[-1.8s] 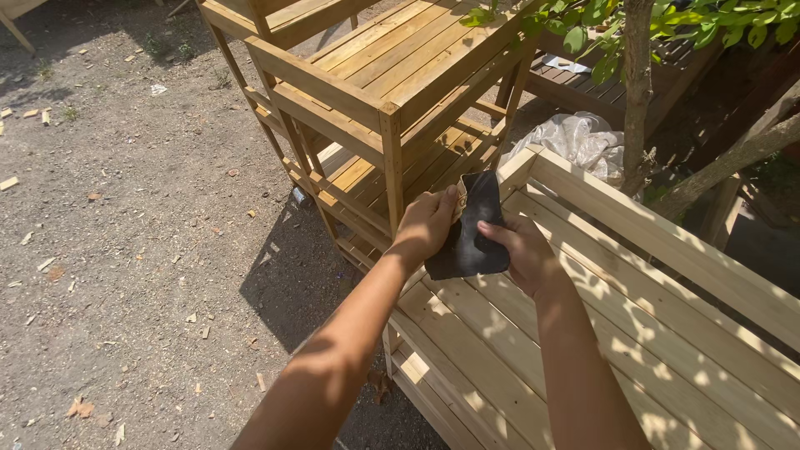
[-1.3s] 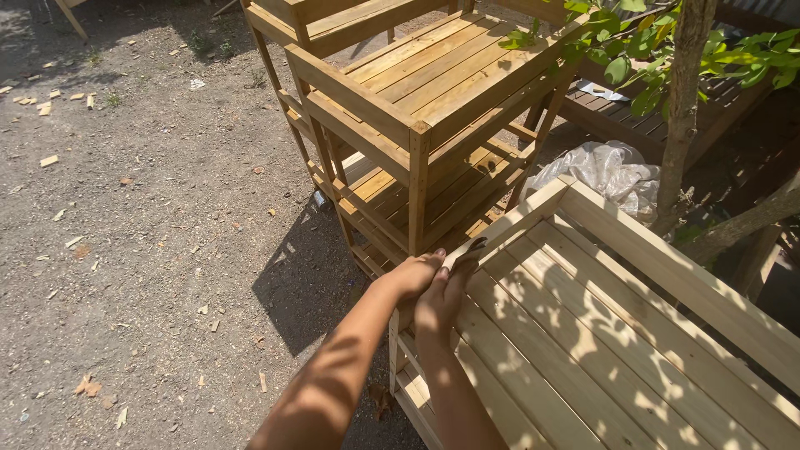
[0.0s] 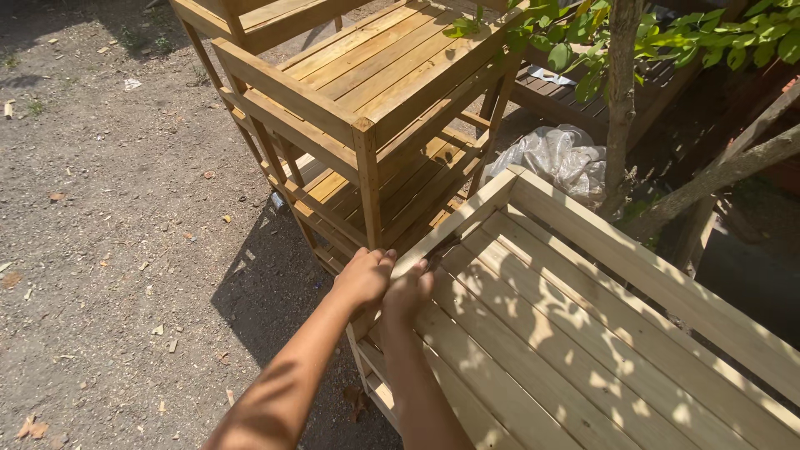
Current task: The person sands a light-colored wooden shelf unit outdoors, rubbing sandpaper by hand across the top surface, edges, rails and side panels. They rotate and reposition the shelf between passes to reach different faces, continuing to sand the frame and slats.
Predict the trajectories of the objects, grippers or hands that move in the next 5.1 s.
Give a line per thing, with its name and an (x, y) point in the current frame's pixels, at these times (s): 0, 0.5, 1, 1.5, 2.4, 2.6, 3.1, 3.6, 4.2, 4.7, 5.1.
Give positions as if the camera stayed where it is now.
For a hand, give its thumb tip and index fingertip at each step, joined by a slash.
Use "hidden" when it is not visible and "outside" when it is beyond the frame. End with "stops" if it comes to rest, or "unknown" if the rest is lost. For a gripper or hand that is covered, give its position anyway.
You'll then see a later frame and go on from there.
folded sandpaper sheet, black and tan: (422, 266) (419, 265) (382, 310) (393, 301) (398, 309) (439, 264) (439, 252) (510, 222) (511, 256) (499, 272) (513, 260)
left hand: (391, 252)/(389, 257) (403, 257)/(410, 251) (394, 240)/(403, 246) (411, 251)/(415, 252) (413, 265)/(419, 258) (414, 269)/(427, 268) (455, 191)/(464, 213) (469, 196)/(484, 212) (504, 219)/(512, 217) stops
right hand: (423, 259)/(407, 264) (396, 282)/(393, 266) (375, 310)/(362, 338) (382, 318)/(374, 341) (378, 324)/(366, 346) (418, 258)/(434, 259) (419, 246)/(464, 248) (487, 204)/(497, 227) (494, 250)/(484, 247) (480, 273)/(473, 265) (497, 261)/(489, 259)

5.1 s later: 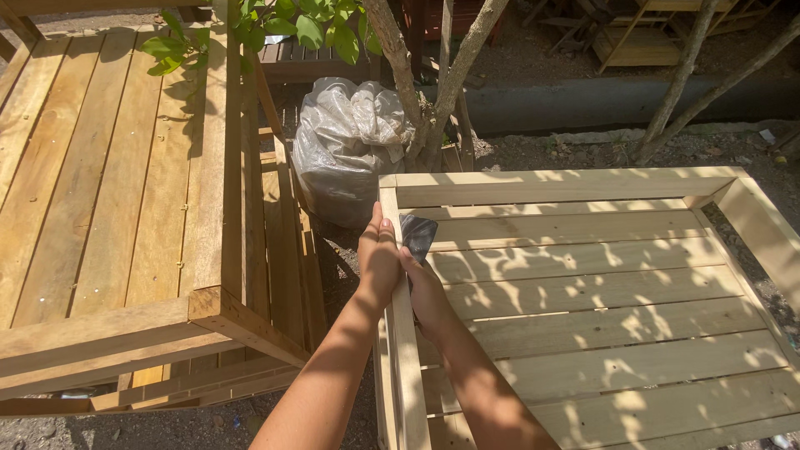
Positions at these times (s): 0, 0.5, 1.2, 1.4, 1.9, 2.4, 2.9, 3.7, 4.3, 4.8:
folded sandpaper sheet, black and tan: (416, 240) (422, 253) (414, 210) (428, 272) (302, 242) (368, 187) (383, 155) (385, 200) (385, 229) (450, 308)
left hand: (384, 219)/(381, 203) (386, 222)/(382, 205) (387, 213)/(384, 196) (393, 209)/(386, 194) (333, 258)/(337, 240) (378, 161)/(396, 186) (402, 140)/(388, 113) (394, 216)/(395, 178) (405, 257)/(406, 216) (495, 322)/(490, 283)
right hand: (409, 254)/(394, 254) (413, 256)/(400, 255) (401, 221)/(383, 225) (421, 267)/(403, 261) (421, 222)/(416, 223) (417, 256)/(416, 242) (416, 264)/(411, 256) (408, 268)/(406, 260) (433, 279)/(430, 270) (624, 348)/(611, 332)

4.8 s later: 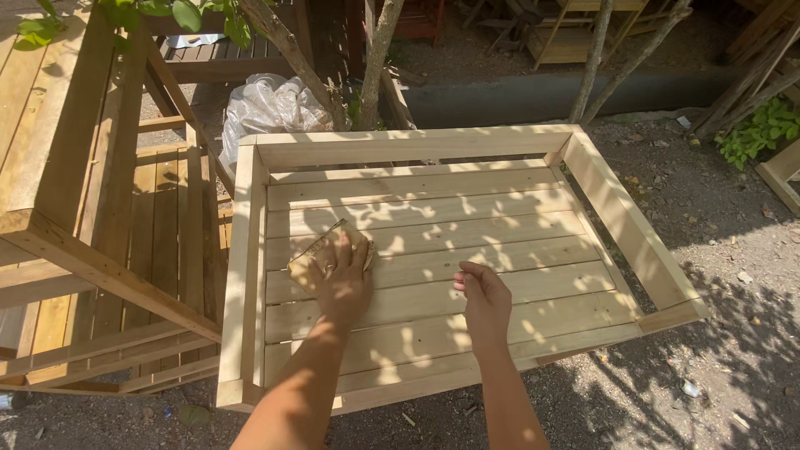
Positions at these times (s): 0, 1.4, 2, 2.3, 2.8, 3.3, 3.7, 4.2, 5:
folded sandpaper sheet, black and tan: (328, 257) (325, 318) (429, 307) (346, 312) (575, 298) (441, 277) (527, 267) (462, 270) (531, 225)
left hand: (368, 268)/(366, 235) (370, 328)/(361, 296) (464, 331)/(465, 301) (391, 333)/(388, 296) (619, 329)/(615, 299) (482, 284)/(469, 255) (565, 287)/(559, 267) (499, 286)/(492, 258) (389, 237)/(377, 223)
right hand: (468, 277)/(461, 266) (478, 301)/(471, 292) (535, 295)/(527, 282) (544, 297)/(531, 283) (635, 308)/(621, 295) (580, 292)/(570, 285) (586, 270)/(576, 261) (553, 254)/(546, 239) (516, 238)/(530, 213)

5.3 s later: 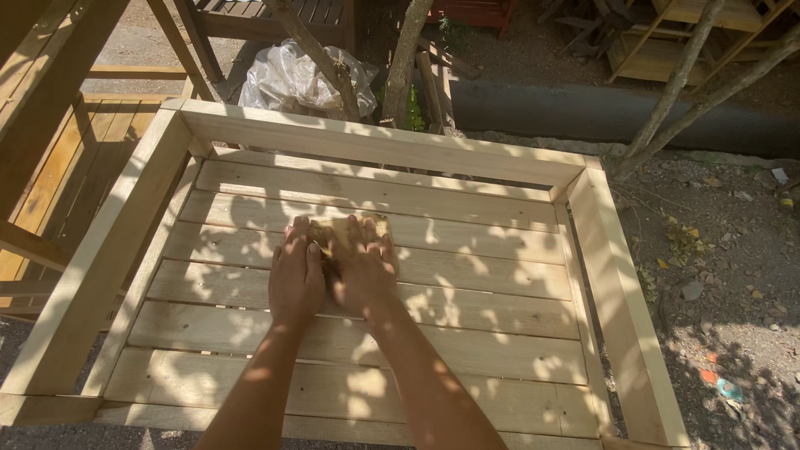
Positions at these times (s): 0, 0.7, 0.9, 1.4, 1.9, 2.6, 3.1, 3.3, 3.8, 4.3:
folded sandpaper sheet, black and tan: (348, 238) (369, 213) (375, 233) (393, 199) (399, 237) (414, 244) (447, 344) (460, 258) (477, 341) (479, 267)
left hand: (315, 246)/(310, 222) (324, 252)/(313, 232) (325, 251)/(313, 231) (329, 253)/(315, 228) (334, 258)/(317, 229) (334, 258)/(318, 231) (331, 260)/(317, 231) (330, 262)/(317, 234) (331, 260)/(316, 230) (340, 260)/(323, 224)
right hand: (347, 285)/(337, 235) (343, 229)/(349, 205) (354, 252)/(359, 221) (366, 216)/(374, 188) (374, 261)/(386, 226) (388, 267)/(398, 234) (425, 378)/(424, 330) (440, 283)/(443, 246) (453, 368)/(450, 320) (456, 284)/(463, 248)

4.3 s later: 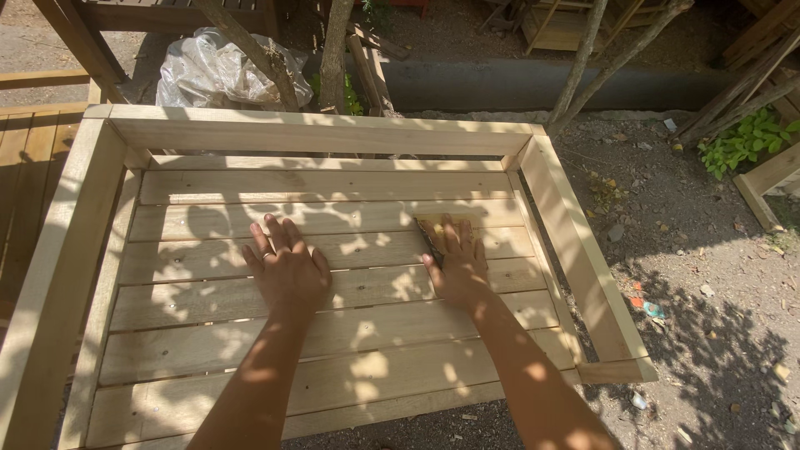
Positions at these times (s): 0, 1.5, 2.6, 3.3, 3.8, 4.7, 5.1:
folded sandpaper sheet, black and tan: (446, 238) (430, 218) (478, 201) (477, 189) (484, 187) (380, 185) (372, 187)
left hand: (312, 252)/(288, 219) (382, 229)/(357, 203) (374, 211)/(353, 182) (373, 213)/(353, 182) (374, 211)/(355, 181) (347, 195)/(332, 179) (346, 193)/(337, 174)
right hand: (427, 256)/(428, 222) (421, 237)/(421, 204) (457, 211)/(471, 184) (451, 195)/(469, 171) (462, 184)/(473, 166) (374, 202)/(377, 171) (357, 206)/(359, 173)

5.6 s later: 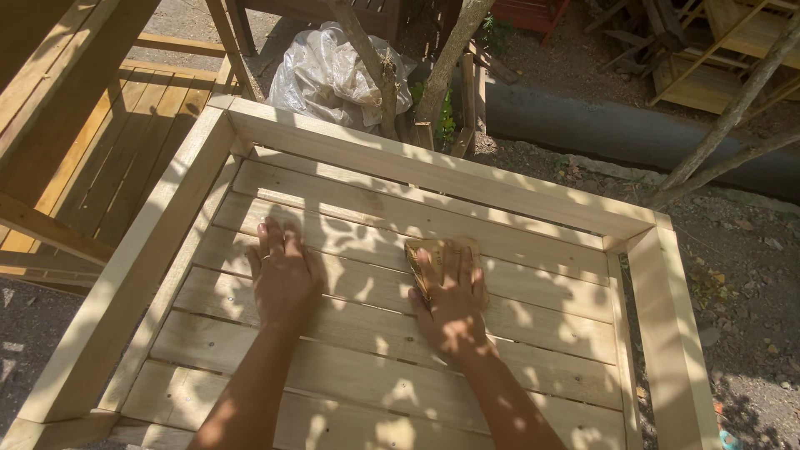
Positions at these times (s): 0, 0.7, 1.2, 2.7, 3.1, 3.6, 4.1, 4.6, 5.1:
folded sandpaper sheet, black and tan: (441, 265) (398, 280) (376, 246) (349, 267) (275, 168) (276, 199) (272, 179) (273, 169) (284, 167)
left hand: (305, 253)/(282, 230) (304, 252)/(283, 223) (304, 251)/(283, 222) (261, 255)/(245, 227) (253, 248)/(225, 218) stops
right hand: (414, 291)/(425, 251) (378, 315)/(375, 272) (360, 282)/(351, 241) (339, 312)/(323, 272) (253, 204)/(263, 183) (255, 227)/(260, 189) (251, 207)/(259, 174) (253, 203)/(268, 179) (267, 193)/(278, 176)

